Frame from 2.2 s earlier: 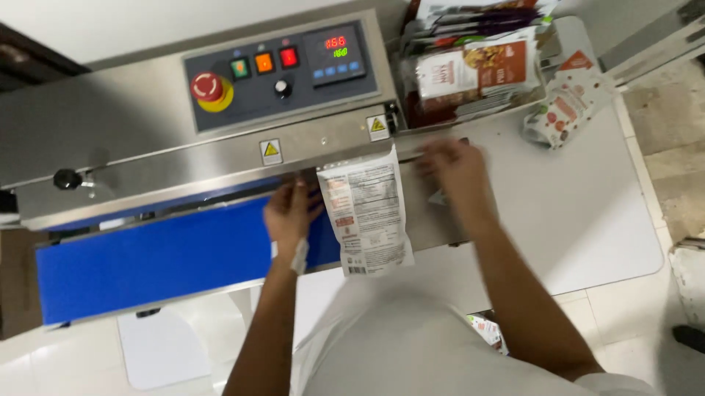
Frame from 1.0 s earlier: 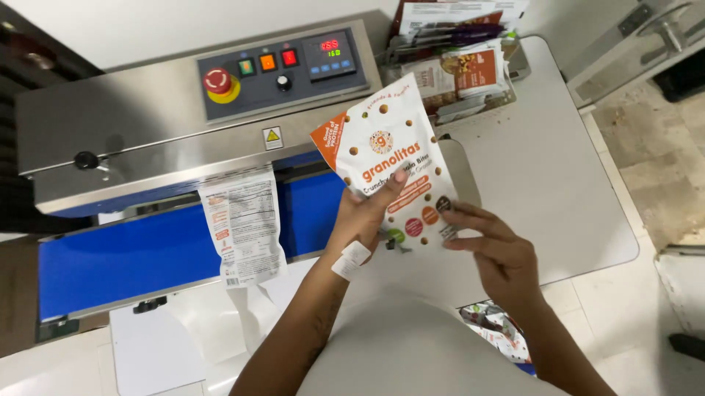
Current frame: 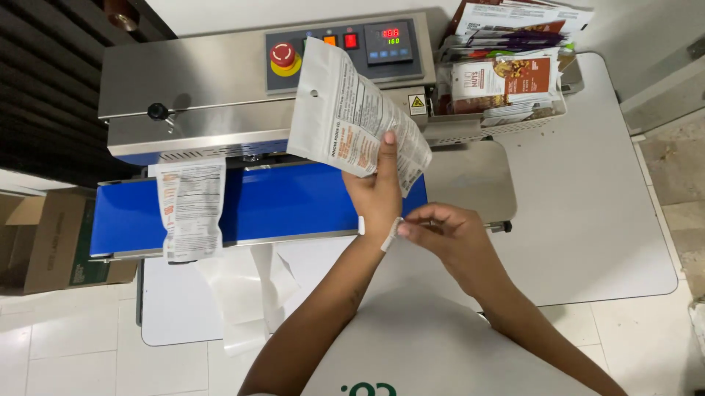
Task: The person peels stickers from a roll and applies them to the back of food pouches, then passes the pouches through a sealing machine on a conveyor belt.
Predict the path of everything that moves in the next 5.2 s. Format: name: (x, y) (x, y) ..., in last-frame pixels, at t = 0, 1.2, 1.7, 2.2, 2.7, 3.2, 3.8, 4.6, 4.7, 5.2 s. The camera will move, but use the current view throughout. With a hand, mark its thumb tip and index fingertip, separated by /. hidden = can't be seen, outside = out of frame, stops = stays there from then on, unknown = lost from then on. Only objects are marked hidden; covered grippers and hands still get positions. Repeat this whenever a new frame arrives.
white granolitas pouch: (358, 119) (385, 162) (387, 165) (387, 169) (388, 170) stops
small white sticker: (391, 233) (415, 198) (414, 198) (415, 200) (415, 200) (418, 199) (418, 200) (436, 191) (424, 198) (420, 204)
left hand: (397, 129)/(362, 119) (400, 171)/(396, 170) (400, 171)/(398, 172) (401, 174)/(397, 175) (403, 177)/(399, 177) (398, 175)/(400, 175) (417, 192)/(402, 180) (404, 187)/(401, 182) stops
right hand: (400, 231)/(401, 226) (420, 196)/(417, 196) (424, 198)/(422, 197) (425, 199)/(423, 199) (426, 199)/(423, 198) (426, 197)/(423, 198) (426, 198)/(425, 198) (448, 192)/(447, 164) (436, 199)/(438, 169) (431, 205)/(432, 178)

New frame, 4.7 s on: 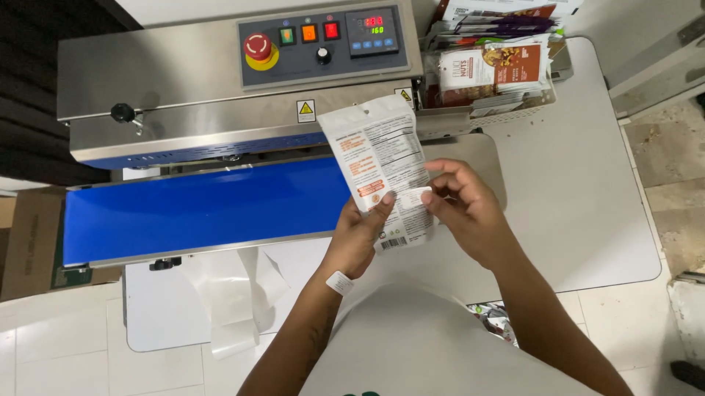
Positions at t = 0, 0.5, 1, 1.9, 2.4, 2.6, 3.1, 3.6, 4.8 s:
left hand: (394, 188)/(391, 181) (391, 190)/(390, 182) (408, 204)/(392, 186) (420, 204)/(394, 186) (424, 206)/(390, 188) (425, 206)/(390, 188) (413, 200)/(390, 189) (399, 194)/(389, 187) (400, 188)/(393, 183)
right hand: (425, 199)/(427, 167) (420, 204)/(421, 176) (419, 205)/(421, 178) (416, 206)/(417, 180) (417, 203)/(419, 192) (415, 203)/(419, 189) (425, 193)/(426, 178) (419, 191)/(419, 168) (420, 197)/(421, 171)

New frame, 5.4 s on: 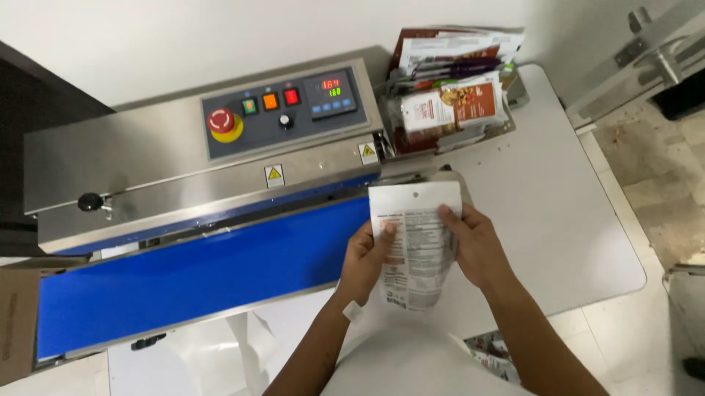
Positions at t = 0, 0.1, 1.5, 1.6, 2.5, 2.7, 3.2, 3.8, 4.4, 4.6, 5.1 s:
white granolitas pouch: (416, 245) (420, 235) (308, 248) (308, 248) (233, 266) (222, 277) hidden hidden hidden hidden hidden
bunch of granolitas pouches: hidden hidden hidden hidden hidden hidden outside (539, 364) (538, 363) (577, 379) (547, 272)
handful of granolitas pouches: hidden hidden hidden hidden hidden hidden hidden (464, 292) (441, 318) (520, 364) (550, 237)
left hand: (396, 217)/(401, 226) (395, 198)/(402, 207) (215, 261)/(219, 258) (221, 268)/(224, 264) (231, 306)/(229, 295) (220, 308)/(215, 292) outside/(437, 395) (453, 318)/(459, 281) (466, 340)/(468, 336) (533, 392)/(539, 385) (539, 264)/(565, 232)
right hand: (436, 205)/(429, 206) (436, 196)/(432, 199) (446, 203)/(454, 181) (432, 232)/(437, 206) (477, 331)/(484, 316) outside outside (490, 372)/(502, 341) (491, 370)/(503, 363) outside/(544, 386) (596, 308)/(611, 288)

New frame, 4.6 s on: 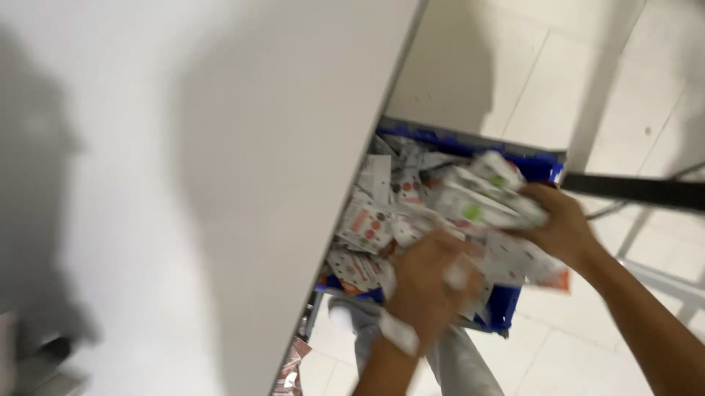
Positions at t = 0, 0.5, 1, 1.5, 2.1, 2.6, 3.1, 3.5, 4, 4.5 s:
bunch of granolitas pouches: (501, 215) (238, 77) hidden hidden hidden hidden hidden hidden hidden hidden
handful of granolitas pouches: (424, 247) outside hidden hidden hidden hidden hidden hidden hidden hidden
bunch of granolitas pouches: hidden hidden (365, 251) (382, 256) (381, 265) (500, 369) hidden hidden hidden hidden
left hand: (475, 273)/(473, 255) outside (358, 270)/(339, 278) (356, 246)/(342, 244) (365, 258)/(348, 250) outside/(365, 299) outside (62, 265)/outside (237, 354)/(219, 309) unknown
right hand: (509, 236)/(519, 193) (181, 80)/outside (361, 209)/(386, 171) (366, 214)/(376, 195) (372, 221)/(391, 224) (551, 283)/(563, 248) outside outside outside unknown

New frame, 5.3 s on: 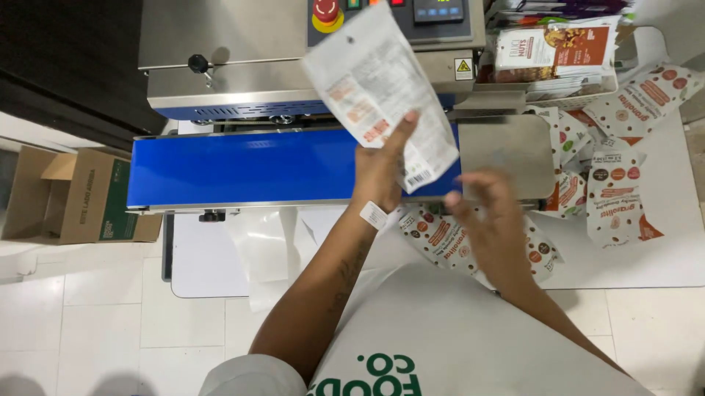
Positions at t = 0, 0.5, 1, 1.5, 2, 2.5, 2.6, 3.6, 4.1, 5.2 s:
white granolitas pouch: (382, 99) (445, 81) (468, 107) (460, 108) (461, 119) (465, 122) (467, 120) (612, 69) (624, 11) (241, 151)
small white sticker: hidden (411, 216) (467, 185) (457, 188) (457, 190) (461, 189) (459, 190) hidden hidden hidden
white granolitas pouch: hidden hidden hidden hidden hidden hidden hidden hidden (587, 119) (576, 170)
left hand: (424, 106)/(409, 116) (454, 120)/(419, 106) (444, 153)/(447, 157) (448, 159)/(445, 164) (470, 180)/(452, 169) (461, 177)/(447, 173) (458, 177)/(446, 174) (497, 191)/(491, 174) (487, 112)/(486, 131) (374, 142)/(370, 132)
right hand: (442, 196)/(458, 180) (424, 224)/(430, 223) (481, 182)/(476, 192) (472, 184)/(472, 191) (470, 193)/(471, 197) (471, 188)/(476, 192) (472, 187)/(489, 181) (531, 138)/(527, 130) (541, 113)/(529, 131) (580, 160)/(577, 160)

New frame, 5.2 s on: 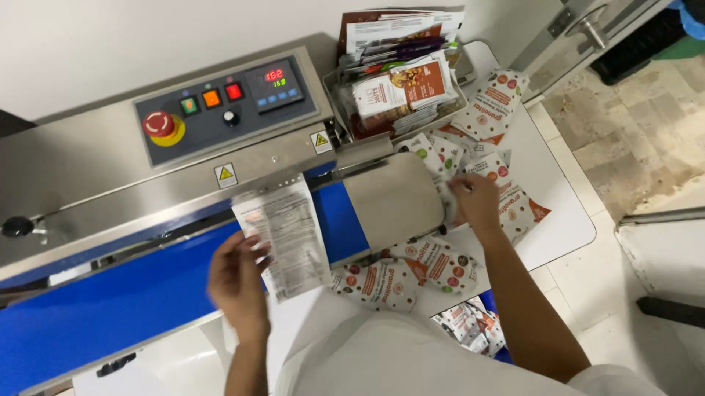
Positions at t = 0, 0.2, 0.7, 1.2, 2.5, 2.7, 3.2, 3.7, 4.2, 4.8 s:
white granolitas pouch: (454, 189) (458, 195) (420, 192) (368, 200) (313, 220) (305, 222) (316, 224) (338, 228) (334, 233) (334, 238)
small white sticker: hidden (297, 314) (305, 288) (299, 284) (394, 267) (392, 255) (390, 259) (364, 277) stops
left hand: (248, 247)/(242, 236) (352, 247)/(346, 213) (354, 219)/(342, 183) (331, 186)/(327, 176) (359, 278)/(344, 244) (356, 276)/(340, 244) (353, 284)/(348, 250) (374, 297)/(357, 262) (371, 284)/(356, 261) (364, 274)/(359, 269)
right hand: (452, 181)/(451, 180) (465, 163)/(463, 160) (425, 246)/(398, 223) (312, 291)/(319, 283) (402, 271)/(393, 254) (402, 260)/(390, 248) (399, 264)/(391, 241) (369, 280)/(364, 252) (368, 277)/(363, 247) (371, 278)/(367, 243)

